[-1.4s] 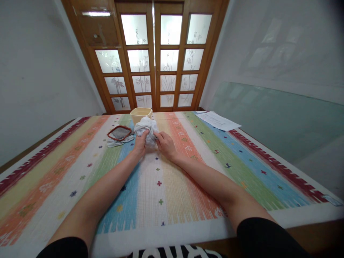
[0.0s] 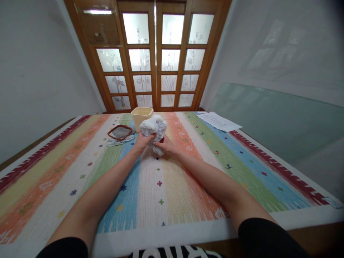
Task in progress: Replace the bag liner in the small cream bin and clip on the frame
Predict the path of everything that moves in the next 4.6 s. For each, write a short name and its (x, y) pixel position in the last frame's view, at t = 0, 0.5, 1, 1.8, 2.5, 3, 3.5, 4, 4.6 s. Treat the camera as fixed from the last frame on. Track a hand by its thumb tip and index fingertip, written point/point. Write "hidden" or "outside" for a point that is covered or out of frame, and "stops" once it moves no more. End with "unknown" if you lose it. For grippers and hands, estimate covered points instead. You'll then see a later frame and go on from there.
crumpled white trash bag: (154, 130) (155, 130) (155, 127) (150, 128) (152, 131) (158, 126) (162, 123) (157, 128) (155, 129)
left hand: (156, 135)/(151, 128) (158, 137)/(150, 127) (156, 135)/(148, 131) (148, 128)/(150, 127) (144, 126)/(150, 127) (152, 130)/(154, 133) (148, 130)/(150, 133) (150, 129)/(153, 131) (154, 133)/(151, 131)
right hand: (153, 143)/(154, 134) (158, 141)/(157, 134) (162, 138)/(163, 131) (155, 143)/(153, 134) (158, 135)/(156, 134) (162, 133)/(162, 129) (164, 132)/(166, 127) (160, 134)/(161, 129) (160, 133)/(160, 131)

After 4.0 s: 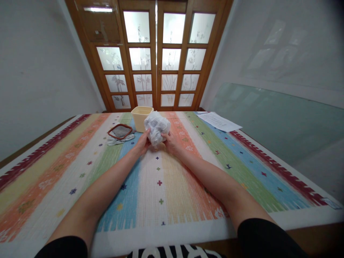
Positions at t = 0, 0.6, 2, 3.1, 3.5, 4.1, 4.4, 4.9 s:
crumpled white trash bag: (157, 128) (156, 129) (159, 128) (168, 121) (197, 125) (198, 125) (200, 122) (201, 123)
left hand: (151, 128)/(154, 130) (155, 133)/(151, 130) (159, 137)/(156, 131) (158, 137)/(155, 130) (160, 142)/(159, 135) (160, 143)/(159, 137) (159, 143)/(159, 137) (131, 133)/(133, 132)
right hand: (161, 134)/(161, 129) (161, 133)/(161, 131) (160, 134)/(161, 131) (170, 127)/(171, 123) (200, 124)/(206, 124) (193, 129)/(196, 123) (195, 127)/(198, 122) (169, 133)/(168, 129)

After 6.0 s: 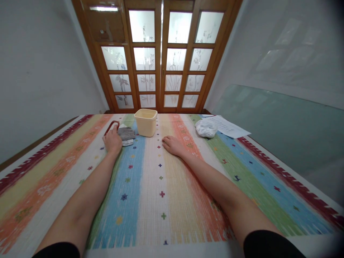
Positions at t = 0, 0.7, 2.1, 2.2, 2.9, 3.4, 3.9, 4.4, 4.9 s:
small cream bin: (146, 122) (146, 122) (146, 122) (146, 122) (146, 122) (148, 123) (153, 126) (161, 131) (158, 138)
red-brown bin frame: (111, 132) (107, 143) stops
grey cleaning cloth: (126, 133) (126, 134) (141, 134) (143, 134) (170, 137) (166, 141) (177, 127) (162, 141) (161, 147)
left hand: (117, 134)/(116, 126) (128, 139)/(127, 138) unknown
right hand: (163, 144)/(162, 142) (164, 145)/(162, 143) (162, 141)/(160, 140) (161, 139)/(157, 138) (172, 133)/(173, 131) (167, 147)/(166, 138) (180, 129)/(178, 124) (163, 143)/(157, 139) (163, 152)/(159, 150)

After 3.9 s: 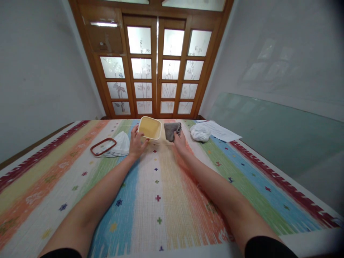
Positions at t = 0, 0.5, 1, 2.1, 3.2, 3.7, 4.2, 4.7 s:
small cream bin: (149, 130) (157, 134) (154, 141) (168, 150) (167, 150) (164, 148) (168, 152) (161, 145)
grey cleaning cloth: (173, 131) (157, 144) (156, 149) (163, 148) hidden (160, 151) (162, 153) (159, 151)
left hand: (148, 139)/(145, 136) (152, 144)/(143, 128) (151, 151)/(145, 131) (161, 160)/(159, 138) (160, 158)/(161, 140) (157, 155)/(155, 137) (160, 160)/(159, 139) (156, 154)/(151, 135)
right hand: (175, 133)/(173, 129) (159, 147)/(153, 142) (159, 155)/(155, 153) (158, 158)/(155, 156) unknown

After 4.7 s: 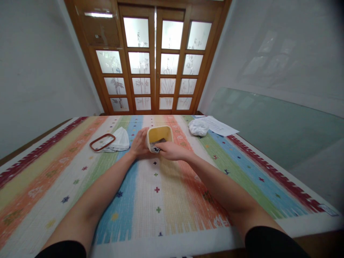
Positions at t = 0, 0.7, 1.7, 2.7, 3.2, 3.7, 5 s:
small cream bin: (160, 139) (164, 142) (159, 131) (163, 137) (160, 137) (163, 141) (160, 136)
grey cleaning cloth: (157, 145) (159, 147) (151, 131) (157, 143) (155, 147) (156, 148) (159, 145)
right hand: (160, 152)/(157, 154) (160, 153)/(157, 154) (147, 132)/(149, 133) (156, 142)/(153, 145) (162, 147)/(157, 151) (156, 152)/(153, 149) (164, 146)/(161, 150)

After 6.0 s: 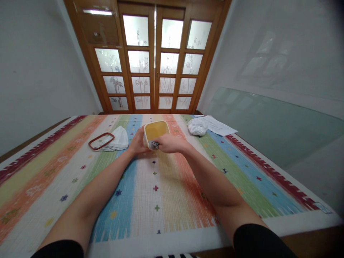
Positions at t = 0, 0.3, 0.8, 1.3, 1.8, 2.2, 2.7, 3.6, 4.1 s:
small cream bin: (156, 135) (162, 140) (158, 136) (161, 140) (159, 137) (159, 137) (162, 141) (160, 138) (160, 137)
right hand: (160, 146)/(156, 148) (154, 151)/(153, 149) (159, 148)/(158, 150) (154, 151)/(152, 148) (157, 149)/(156, 149) (157, 149)/(156, 149) (154, 152)/(150, 149) (154, 150)/(152, 148) (157, 148)/(159, 148)

